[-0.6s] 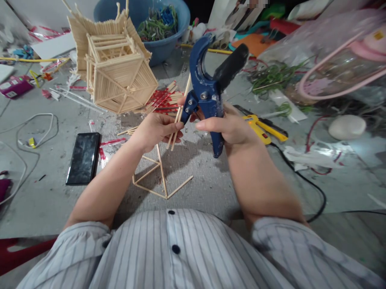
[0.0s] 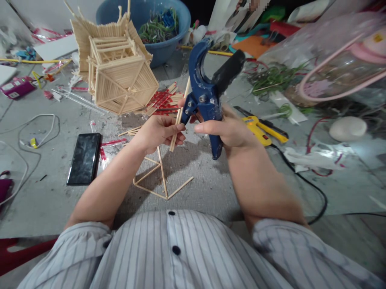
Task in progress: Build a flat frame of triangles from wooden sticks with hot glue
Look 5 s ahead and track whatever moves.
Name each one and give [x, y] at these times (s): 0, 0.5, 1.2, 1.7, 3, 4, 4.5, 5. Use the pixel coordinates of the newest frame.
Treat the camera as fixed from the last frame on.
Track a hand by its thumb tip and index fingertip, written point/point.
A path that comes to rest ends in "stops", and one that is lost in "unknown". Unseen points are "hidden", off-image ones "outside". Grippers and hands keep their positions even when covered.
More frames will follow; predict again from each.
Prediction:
blue pipe cutter: [205, 96] [197, 97] [188, 99] [185, 103] [182, 130] [176, 128] [178, 128] [184, 139]
long wooden stick: [182, 111] [148, 85] [147, 82] [150, 77] [176, 107] [170, 106] [170, 107] [180, 122]
bunch of short wooden sticks: [175, 132] [157, 107] [160, 108] [161, 109] [156, 135] [155, 126] [157, 125] [167, 134]
left hand: [183, 127]/[182, 132] [158, 98]/[162, 102] [162, 97]/[167, 100] [165, 97]/[169, 104] [163, 136]/[160, 147] [155, 131]/[151, 143] [158, 131]/[154, 141] [163, 140]/[160, 147]
right hand: [192, 128]/[180, 113] [174, 130]/[179, 98] [168, 134]/[172, 102] [166, 139]/[171, 103] [177, 145]/[183, 141] [172, 141]/[177, 139] [177, 138]/[180, 141] [183, 149]/[188, 155]

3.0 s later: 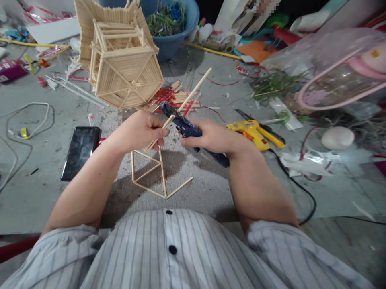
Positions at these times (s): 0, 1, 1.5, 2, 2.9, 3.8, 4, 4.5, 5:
blue pipe cutter: [187, 128] [179, 126] [181, 126] [186, 138] [194, 145] [201, 150] [191, 141] [187, 140] [188, 140]
long wooden stick: [184, 104] [176, 103] [176, 104] [184, 121] [187, 126] [195, 126] [185, 121] [196, 113] [209, 105]
bunch of short wooden sticks: [160, 132] [159, 122] [161, 121] [170, 131] [173, 135] [180, 137] [172, 131] stops
left hand: [167, 134]/[164, 144] [159, 128]/[154, 140] [161, 128]/[156, 138] [165, 138]/[161, 144] [170, 139]/[164, 146] [175, 142]/[171, 145] [169, 137]/[165, 144] [167, 137]/[164, 145] [167, 139]/[162, 147]
right hand: [181, 143]/[187, 140] [175, 139]/[180, 137] [179, 137]/[182, 140] [184, 148]/[189, 154] [178, 158]/[193, 154] [200, 171]/[202, 166] [193, 156]/[196, 158] [185, 150]/[194, 159] [183, 150]/[194, 158]

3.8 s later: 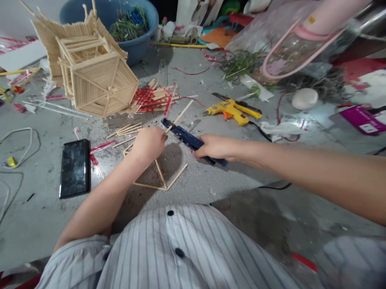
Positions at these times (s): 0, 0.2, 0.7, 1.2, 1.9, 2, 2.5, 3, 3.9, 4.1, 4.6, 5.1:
blue pipe cutter: [188, 139] [178, 133] [174, 133] [175, 133] [199, 49] [192, 56] [175, 81] [176, 79] [177, 73] [175, 75] [158, 87] [158, 87]
long wooden stick: [177, 119] [167, 116] [175, 107] [184, 96] [184, 96] [184, 96] hidden hidden [157, 113] [157, 117] [132, 108] [133, 106]
bunch of short wooden sticks: [166, 132] [158, 128] [157, 129] [157, 130] hidden hidden hidden [126, 111] [153, 123] [154, 124] [132, 112] [132, 110]
left hand: [163, 137]/[160, 142] [156, 135]/[155, 142] [155, 135]/[154, 143] [155, 136]/[153, 145] [126, 129]/[124, 130] [127, 128]/[125, 130] [126, 129]/[122, 131] [128, 115]/[128, 125] [160, 113]/[163, 121] [160, 118]/[160, 122] [134, 107]/[137, 106] [135, 104]/[137, 105]
right hand: [193, 158]/[193, 153] [183, 147]/[186, 147] [175, 143]/[185, 149] [173, 144]/[185, 148] [195, 88]/[195, 85] [193, 84]/[193, 83] [180, 92]/[183, 89] unknown

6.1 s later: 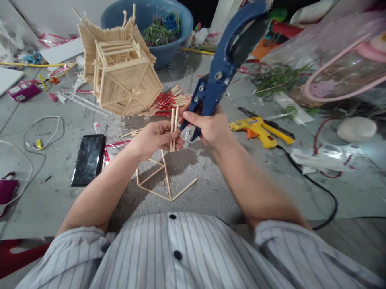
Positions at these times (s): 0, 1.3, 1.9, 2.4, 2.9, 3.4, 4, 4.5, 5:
blue pipe cutter: [216, 79] [207, 87] [206, 85] [178, 105] [178, 105] [180, 119] [179, 124] [180, 125] [186, 133]
long wooden stick: [176, 127] [178, 133] [176, 130] [156, 108] [157, 109] [159, 120] [159, 122] [158, 123] [167, 128]
bunch of short wooden sticks: [172, 130] [175, 136] [173, 135] [152, 112] [154, 113] [155, 128] [156, 125] [156, 125] [165, 130]
left hand: [180, 134]/[177, 134] [188, 136]/[181, 141] [181, 134]/[178, 139] [153, 117]/[152, 126] [152, 117]/[155, 122] [161, 126]/[159, 136] [154, 132]/[152, 142] [154, 132]/[151, 143] [163, 137]/[160, 147]
right hand: [178, 114]/[183, 112] [171, 121]/[180, 121] [174, 120]/[180, 117] [182, 129]/[184, 113] [185, 130]/[184, 110] [183, 141]/[178, 134] [185, 142]/[184, 139] [186, 142]/[186, 141] [191, 148]/[192, 149]

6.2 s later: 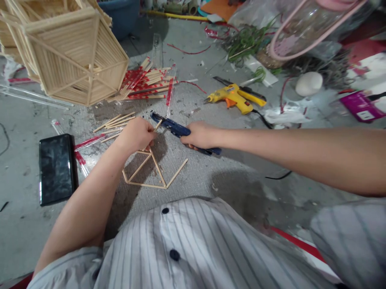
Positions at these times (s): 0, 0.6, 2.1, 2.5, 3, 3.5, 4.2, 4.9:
blue pipe cutter: [177, 128] [177, 128] [196, 91] [178, 70] [166, 74] [175, 88] stops
bunch of short wooden sticks: [156, 128] [155, 128] [137, 112] [131, 108] [127, 124] [139, 121] [156, 124] [204, 211]
short wooden stick: hidden hidden hidden hidden hidden hidden [191, 130] [167, 145]
left hand: [153, 137]/[152, 146] [152, 137]/[151, 146] [145, 114]/[143, 120] [132, 117]/[130, 124] [134, 122]/[134, 124] [144, 122]/[146, 122] [164, 131]/[165, 131] [192, 206]/[190, 205]
right hand: [182, 142]/[188, 145] [180, 140]/[187, 146] [183, 111]/[187, 115] [171, 91]/[188, 69] [162, 85]/[176, 74] [158, 78]/[162, 71] [189, 116]/[190, 118] [166, 148]/[160, 146]

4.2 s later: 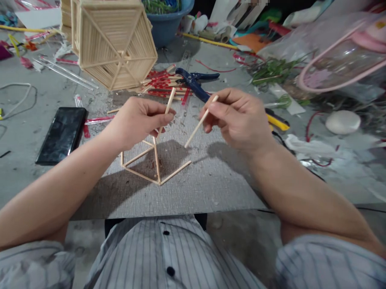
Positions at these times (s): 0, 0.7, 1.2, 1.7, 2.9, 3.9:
bunch of short wooden sticks: [167, 110] [195, 215] [162, 139] [163, 131] [168, 131] [160, 118]
short wooden stick: [201, 122] [173, 141] [182, 147] [174, 149] [173, 152] [173, 153]
left hand: [172, 118]/[173, 121] [182, 205]/[180, 206] [148, 138]/[149, 144] [154, 131]/[153, 137] [163, 136]/[159, 138] [156, 124]/[154, 128]
right hand: [202, 105]/[203, 111] [171, 143]/[166, 140] [199, 147]/[199, 145] [187, 150]/[189, 156] [184, 153]/[188, 157] [182, 155]/[187, 160]

